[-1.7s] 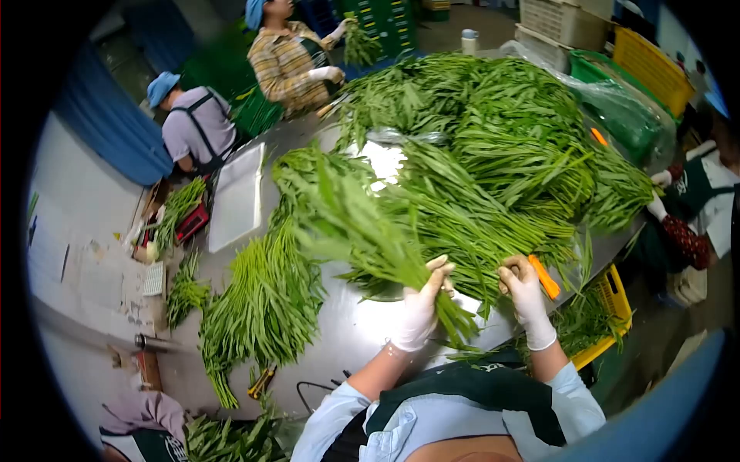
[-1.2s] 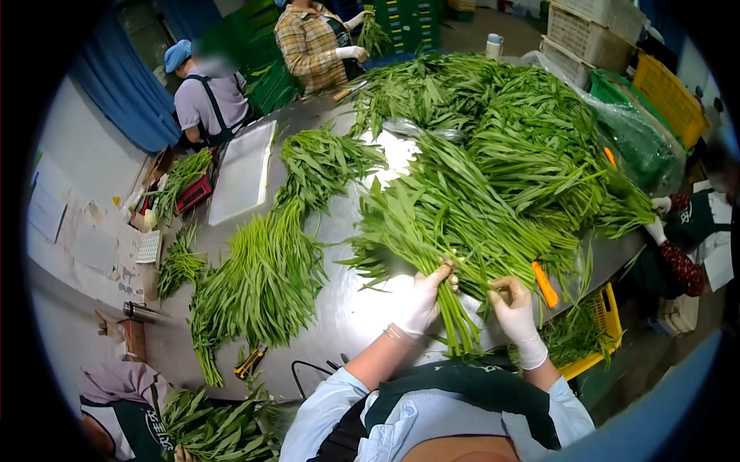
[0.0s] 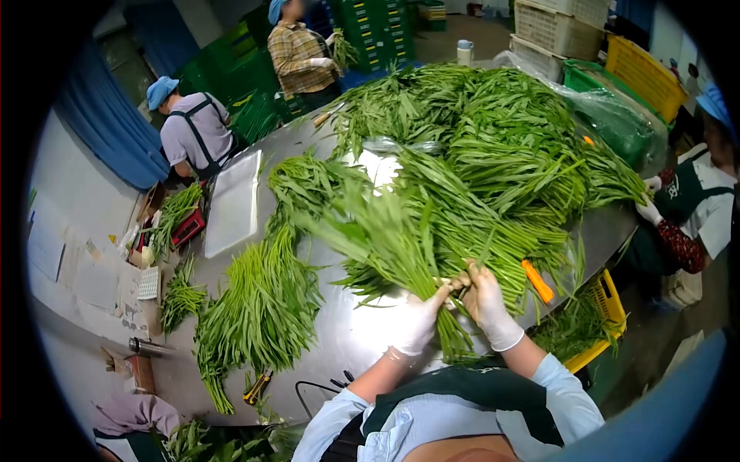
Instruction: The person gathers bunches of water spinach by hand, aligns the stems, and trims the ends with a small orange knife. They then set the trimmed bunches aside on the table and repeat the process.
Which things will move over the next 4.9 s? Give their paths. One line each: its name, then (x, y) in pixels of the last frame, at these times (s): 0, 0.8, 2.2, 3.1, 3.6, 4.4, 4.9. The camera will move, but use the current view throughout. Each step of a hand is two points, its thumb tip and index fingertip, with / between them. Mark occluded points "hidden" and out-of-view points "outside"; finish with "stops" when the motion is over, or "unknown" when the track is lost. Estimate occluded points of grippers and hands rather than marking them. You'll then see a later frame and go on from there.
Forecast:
bunch of water spinach: (395, 252) (395, 267) (363, 269) (376, 282) (364, 275) (370, 268) (368, 267)
left hand: (448, 286)/(445, 280) (434, 284)/(434, 275) (392, 277)/(399, 273) (397, 286)/(403, 283) (408, 287)/(410, 281) stops
right hand: (473, 264)/(465, 263) (448, 303)/(449, 291) (496, 273)/(494, 270) (504, 245)/(508, 242) (471, 297)/(471, 293) (462, 285)/(457, 286) (467, 287)/(456, 288)

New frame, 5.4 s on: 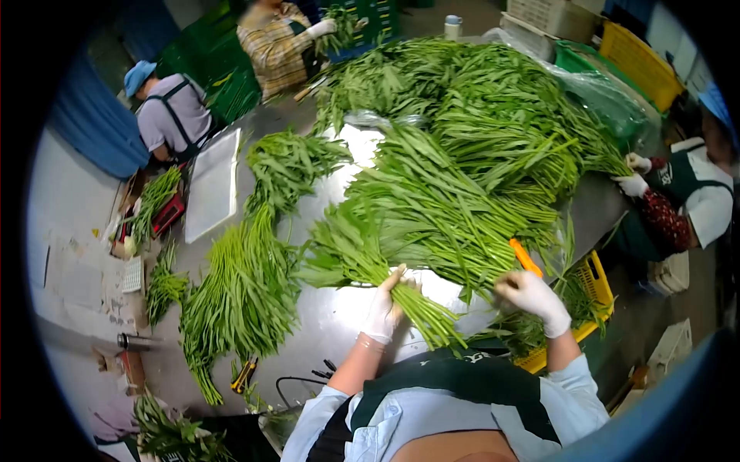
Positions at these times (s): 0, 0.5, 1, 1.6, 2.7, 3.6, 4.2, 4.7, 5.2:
bunch of water spinach: (364, 262) (354, 260) (377, 240) (346, 250) (343, 278) (347, 273) (359, 292) stops
left hand: (397, 269)/(403, 265) (386, 269)/(390, 264) (423, 279)/(421, 268) (385, 267)/(384, 268) (370, 286)/(375, 287) (392, 282)/(387, 275) (374, 286)/(374, 283) (381, 289)/(387, 289) (387, 294)/(393, 294)
right hand: (499, 291)/(498, 288) (467, 265)/(461, 268) (418, 291)/(415, 269) (475, 290)/(469, 300) (529, 213)/(514, 214) (450, 321)/(439, 316) (478, 299)/(471, 307) (508, 260)/(504, 253) (507, 231)/(507, 229)

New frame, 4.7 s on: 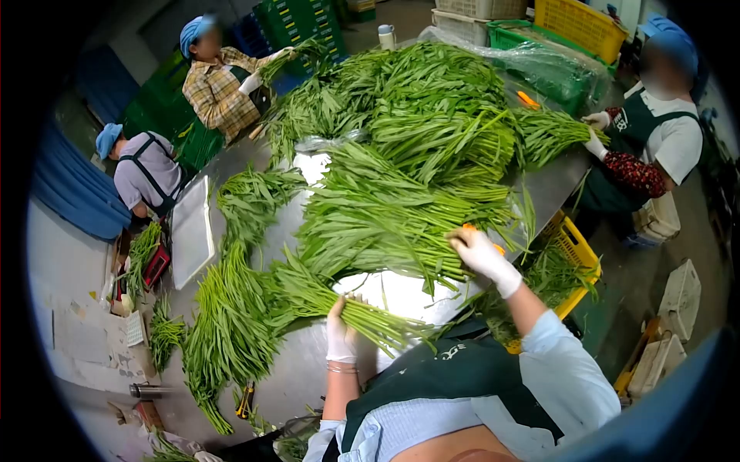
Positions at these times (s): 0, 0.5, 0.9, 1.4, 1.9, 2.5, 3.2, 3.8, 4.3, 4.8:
bunch of water spinach: (324, 300) (322, 301) (323, 295) (307, 261) (333, 254) (303, 281) (312, 284) (311, 285) (318, 284) (329, 279)
left hand: (341, 295)/(346, 294) (345, 298)/(349, 297) (345, 292)/(348, 292) (347, 269)/(346, 261) (378, 283)/(376, 275) (333, 284)/(332, 277) (335, 286)/(335, 279) (340, 288)/(348, 281) (345, 285)/(349, 285) (356, 282)/(360, 284)
right hand: (453, 243)/(450, 238) (450, 217)/(451, 215) (459, 211)/(455, 201) (406, 278)/(399, 271) (393, 290)/(384, 291) (464, 310)/(467, 307) (418, 315)/(414, 318) (384, 330)/(379, 298) (411, 241)/(415, 224) (419, 223)/(431, 203)

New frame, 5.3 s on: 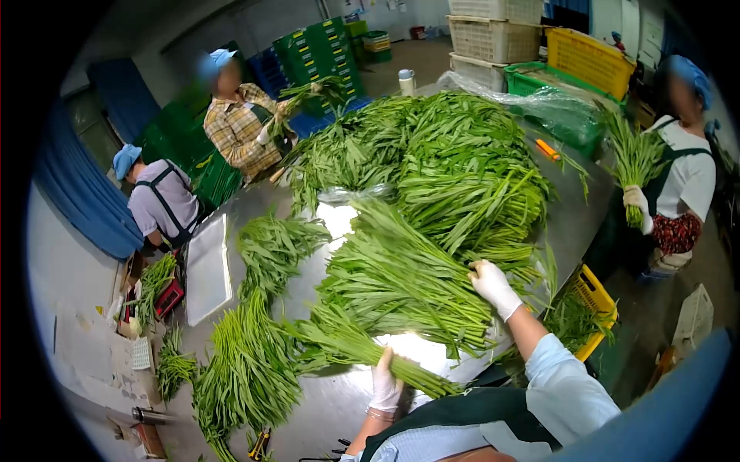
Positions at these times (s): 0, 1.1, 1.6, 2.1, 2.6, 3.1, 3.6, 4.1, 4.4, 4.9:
bunch of water spinach: (356, 344) (365, 343) (361, 340) (334, 347) (346, 336) (330, 344) (342, 341) (345, 343) (346, 326) (379, 337)
left hand: (387, 347)/(392, 351) (402, 353)/(402, 347) (397, 353)/(397, 348) (378, 353)/(375, 347) (397, 355)/(392, 348) (359, 344)/(357, 342) (380, 348)/(383, 347) (375, 345)/(377, 346) (397, 340)/(394, 334) (394, 340)/(397, 331)
right hand: (471, 274)/(471, 269) (442, 353)/(433, 345) (467, 320)/(463, 309) (435, 353)/(427, 346) (416, 371)/(411, 354) (472, 370)/(473, 374) (470, 307)/(472, 297) (485, 294)/(486, 287) (455, 325)/(453, 324) (436, 377)/(433, 371)

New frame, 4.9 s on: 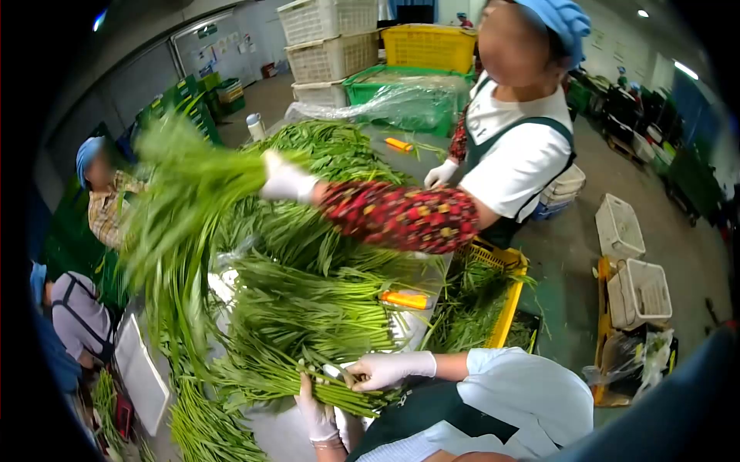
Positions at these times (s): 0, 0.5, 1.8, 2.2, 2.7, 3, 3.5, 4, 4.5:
bunch of water spinach: (289, 375) (272, 382) (264, 395) (261, 398) (254, 382) (257, 381) (252, 395) (254, 389) (262, 381)
left hand: (302, 373)/(303, 364) (315, 380)/(307, 368) (305, 390)/(305, 380) (305, 392)/(304, 389) (317, 381)/(314, 380) (316, 378)/(315, 376) (298, 385)/(294, 382) (303, 384)/(299, 384) (316, 379)/(312, 373)
right hand: (355, 391)/(352, 387) (303, 376)/(301, 364) (345, 394)/(346, 389) (347, 347)/(354, 337) (332, 335)/(325, 335) (329, 334)/(324, 330) (357, 311)/(358, 308) (349, 309)/(349, 305) (326, 379)/(322, 370)

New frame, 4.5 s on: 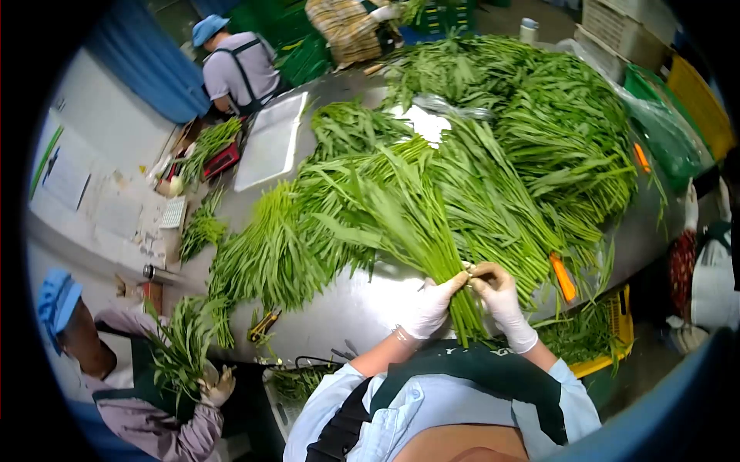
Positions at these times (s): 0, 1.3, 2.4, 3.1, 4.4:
bunch of water spinach: (416, 231) (388, 226) (387, 231) (424, 207) (423, 242)
left hand: (465, 273)/(465, 265) (438, 248)/(434, 244) (419, 256)/(417, 249) (468, 249)/(465, 238) (447, 259)/(451, 254)
right hand: (472, 281)/(475, 271) (524, 288)/(516, 298) (548, 238)/(553, 233) (499, 286)/(496, 270) (540, 242)/(548, 235)

